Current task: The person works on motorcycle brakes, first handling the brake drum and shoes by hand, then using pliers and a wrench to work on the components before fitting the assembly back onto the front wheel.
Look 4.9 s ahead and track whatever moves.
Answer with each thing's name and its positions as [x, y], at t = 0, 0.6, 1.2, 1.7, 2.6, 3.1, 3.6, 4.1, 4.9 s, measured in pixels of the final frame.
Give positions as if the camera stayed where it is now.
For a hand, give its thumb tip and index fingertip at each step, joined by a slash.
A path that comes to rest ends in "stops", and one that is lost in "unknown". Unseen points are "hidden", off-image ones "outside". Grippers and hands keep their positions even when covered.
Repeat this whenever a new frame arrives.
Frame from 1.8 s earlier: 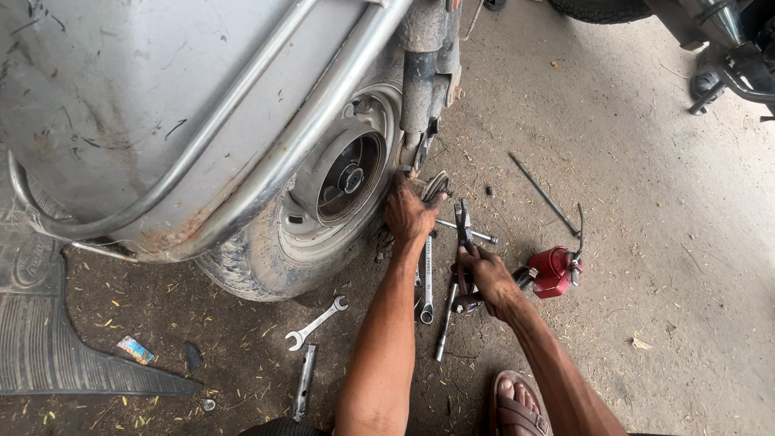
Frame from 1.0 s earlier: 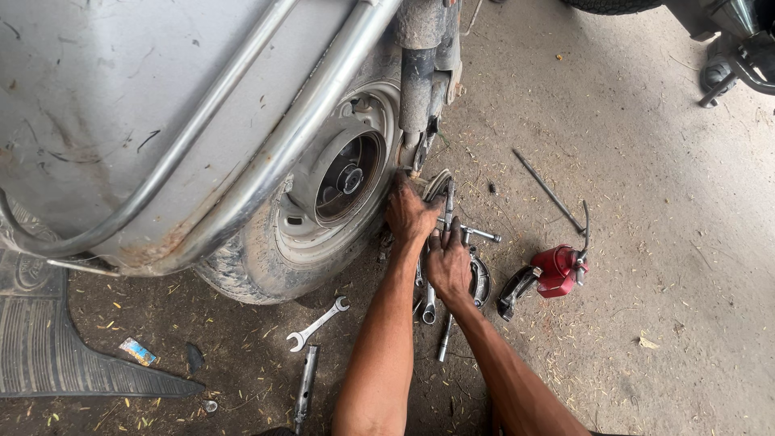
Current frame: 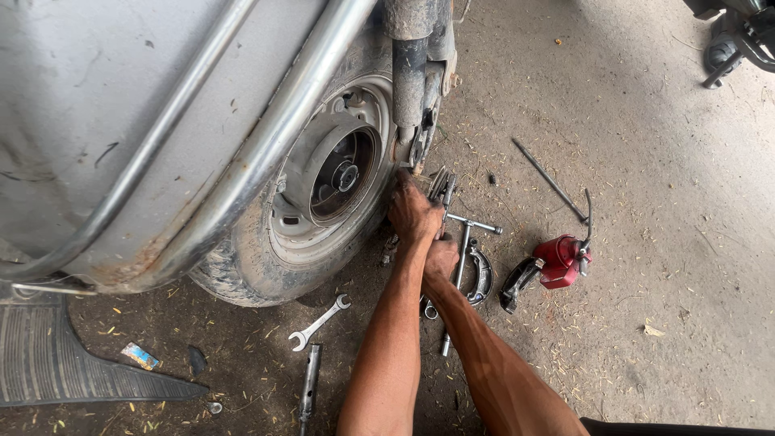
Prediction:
red-handled pliers: [442, 218] [424, 299] [416, 318] stops
curved brake shoe with blue mark: [482, 275] [482, 275] [480, 290] [524, 218] [607, 199] [566, 227] [558, 232] [562, 231] [502, 233]
small dark brake spring: [492, 179] [492, 179] [492, 179] [492, 179] [448, 184] hidden hidden hidden hidden
left hand: [440, 206]/[402, 175] [420, 203]/[388, 166] [432, 211]/[417, 195] [467, 256]/[453, 229] [431, 249]/[417, 204] [429, 247]/[407, 183] [433, 229]/[414, 183] [437, 221]/[425, 189] [434, 210]/[424, 187]
right hand: [432, 235]/[435, 237] [418, 297]/[416, 300] [480, 270]/[497, 278] [501, 191]/[498, 195] [457, 179]/[447, 177] [439, 170]/[429, 178] [449, 177]/[445, 168] [443, 183]/[439, 176] [480, 188]/[480, 188]

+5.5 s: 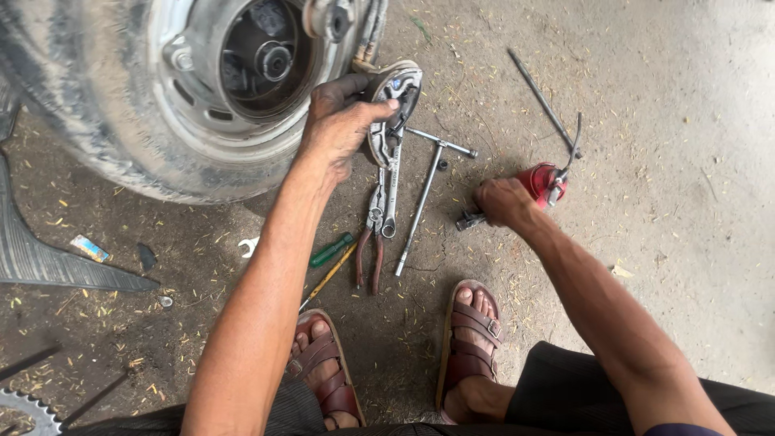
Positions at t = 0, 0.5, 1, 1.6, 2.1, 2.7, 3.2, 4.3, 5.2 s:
curved brake shoe with blue mark: [380, 115] [397, 105] [369, 121] [449, 146] [435, 108] [381, 101] [321, 118] [347, 133] [346, 134]
curved metal brake shoe: [477, 217] [488, 206] [553, 196] [568, 133] [521, 75] [495, 109] [332, 216] [417, 223] [415, 191]
left hand: [394, 108]/[391, 84] [407, 90]/[406, 66] [395, 110]/[391, 95] [487, 151]/[475, 109] [473, 126]/[444, 78] [413, 59]/[411, 60] [358, 81]/[354, 68] [397, 104]/[388, 81] [387, 106]/[366, 91]
right hand: [489, 207]/[488, 197] [523, 190]/[503, 173] [538, 138]/[524, 100] [539, 41]/[519, 45] [520, 93]/[516, 55] [505, 122]/[492, 99] [328, 222]/[345, 215] [400, 162]/[403, 157] [407, 144]/[410, 144]

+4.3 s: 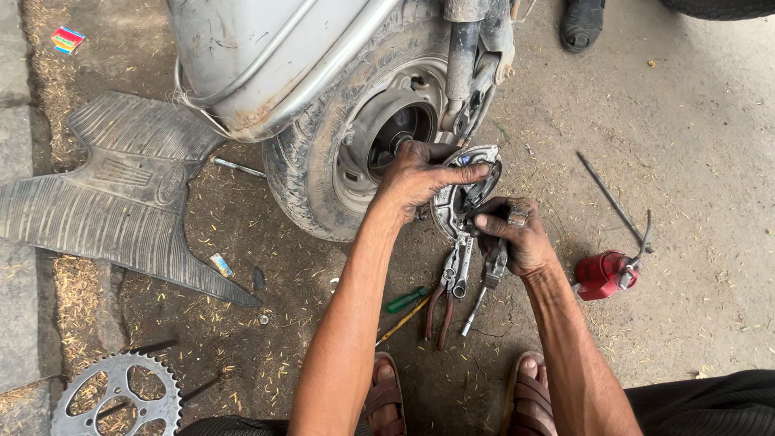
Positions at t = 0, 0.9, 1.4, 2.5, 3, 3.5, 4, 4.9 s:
curved brake shoe with blue mark: [444, 194] [440, 197] [424, 191] stops
curved metal brake shoe: [498, 248] [491, 237] [495, 223] [501, 211] [488, 192] [476, 195] [474, 198] [485, 199]
left hand: [484, 176]/[477, 163] [474, 179]/[457, 170] [458, 156]/[446, 164] [458, 172]/[457, 162] [460, 173]/[462, 158] [466, 174]/[467, 158] [467, 174]/[467, 158] [459, 173]/[461, 165]
right hand: [478, 221]/[480, 218] [482, 212]/[484, 213] [500, 213]/[489, 203] [518, 198]/[504, 188] [506, 197]/[490, 186] [485, 199]/[473, 185] [479, 201]/[466, 190] [498, 192]/[480, 180]

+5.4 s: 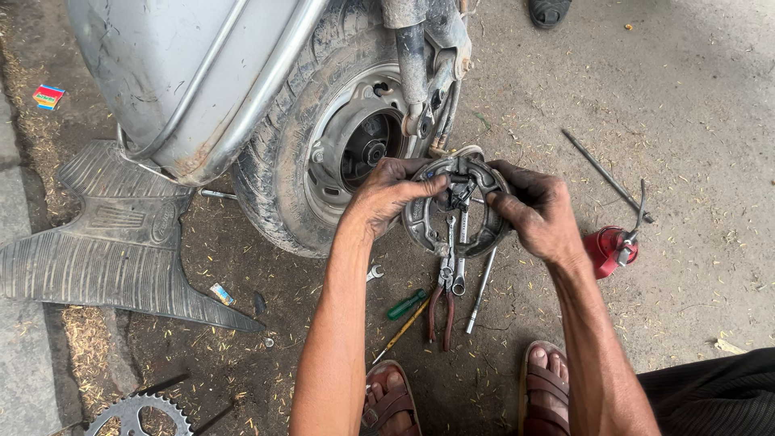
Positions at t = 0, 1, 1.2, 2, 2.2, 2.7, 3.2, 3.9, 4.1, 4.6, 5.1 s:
curved brake shoe with blue mark: [417, 206] [445, 180] [443, 176] [454, 171] [457, 172] [461, 174] [465, 162] [458, 187] [450, 165] [472, 221] [502, 234]
curved metal brake shoe: [496, 208] [524, 185] [532, 182] [537, 179] [537, 181] [538, 182] [506, 166] [526, 194] [523, 172] [491, 154] [473, 171]
small dark brake spring: [460, 179] [488, 155] [495, 151] [507, 145] [511, 146] [509, 149] [504, 156] [497, 166] [486, 144] hidden hidden
left hand: [448, 188]/[450, 169] [466, 219]/[460, 170] [464, 219]/[462, 160] [477, 209]/[466, 158] [484, 211]/[478, 170] [488, 215]/[474, 160] [464, 180]/[444, 154] [471, 198]/[461, 169] [467, 184]/[452, 156] [470, 188]/[468, 165] [463, 214]/[464, 179]
right hand: [492, 197]/[493, 167] [523, 177]/[525, 147] [539, 172]/[537, 142] [557, 164]/[536, 161] [559, 168]/[539, 159] [558, 169]/[539, 160] [502, 170]/[513, 138] [516, 185]/[524, 158] [492, 221]/[507, 171] [516, 202]/[524, 174] [526, 187]/[524, 168]

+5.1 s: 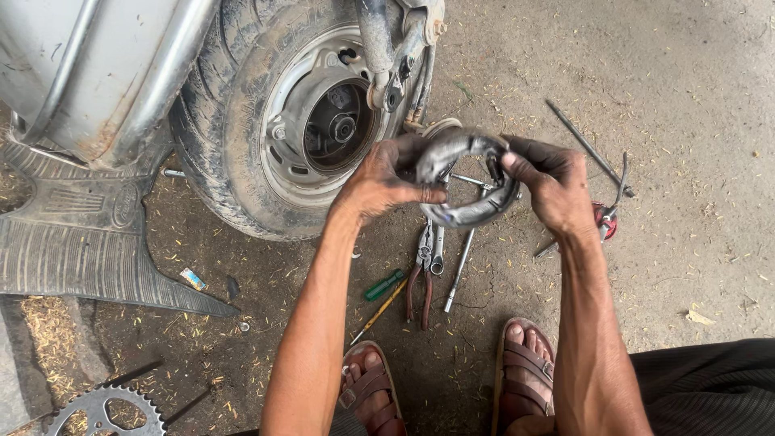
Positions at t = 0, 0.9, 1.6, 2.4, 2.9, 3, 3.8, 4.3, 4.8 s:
curved brake shoe with blue mark: [478, 212] [439, 186] [428, 170] [412, 172] [425, 171] [426, 169] [425, 169] [424, 170] [420, 176]
curved metal brake shoe: [448, 145] [461, 180] [451, 158] [434, 159] [449, 158] [450, 160] [445, 160] [446, 157] [452, 157]
left hand: [437, 193]/[439, 155] [441, 156]/[444, 182] [428, 151]/[440, 175] [415, 161]/[421, 165] [423, 156]/[435, 167] [423, 152]/[433, 161] [429, 164]/[438, 181] [441, 171]/[435, 187] [430, 194]/[418, 172]
right hand: [503, 162]/[502, 141] [464, 162]/[455, 159] [444, 153]/[442, 144] [428, 163]/[426, 146] [446, 160]/[450, 153] [448, 160]/[453, 156] [446, 156]/[442, 156] [449, 155]/[452, 156] [437, 165]/[441, 150]

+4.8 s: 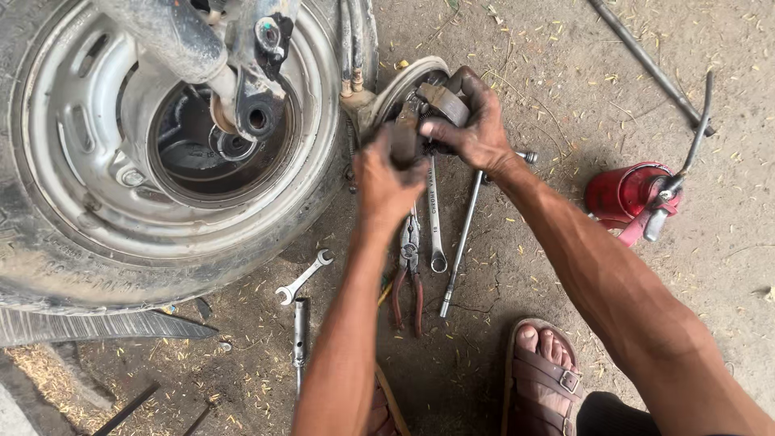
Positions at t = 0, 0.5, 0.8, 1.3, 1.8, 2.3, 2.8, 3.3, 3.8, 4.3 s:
round brake backing plate: [407, 107] [407, 107] [407, 107] [407, 107] [397, 105] [402, 97] [408, 122] [448, 222] [420, 214] [421, 218]
curved brake shoe with blue mark: [404, 133] [393, 132] [390, 133] [387, 128] [393, 128] [393, 130] [398, 151] [446, 246] [435, 233] [444, 244]
curved metal brake shoe: [444, 103] [433, 90] [428, 91] [424, 82] [420, 97] [424, 102] [435, 107] [484, 161] [466, 144] [455, 140]
long silver ring wrench: [434, 208] [434, 208] [434, 208] [434, 208] [434, 208] [434, 208] [434, 208] [434, 208] [479, 218] [556, 303]
left hand: [421, 160]/[402, 126] [401, 164]/[391, 148] [404, 174]/[373, 146] [386, 157]/[370, 157] [406, 138]/[358, 71] [409, 139]/[367, 86] [415, 139]/[324, 85] [367, 191]/[412, 162] [329, 158]/[402, 127] [305, 160]/[400, 124]
right hand: [419, 126]/[429, 90] [440, 121]/[455, 111] [441, 108]/[449, 94] [432, 101]/[432, 60] [427, 101]/[419, 90] [430, 114]/[429, 96] [469, 91]/[460, 82] [500, 196]/[504, 148] [470, 225]/[485, 215] [516, 324]/[515, 309]

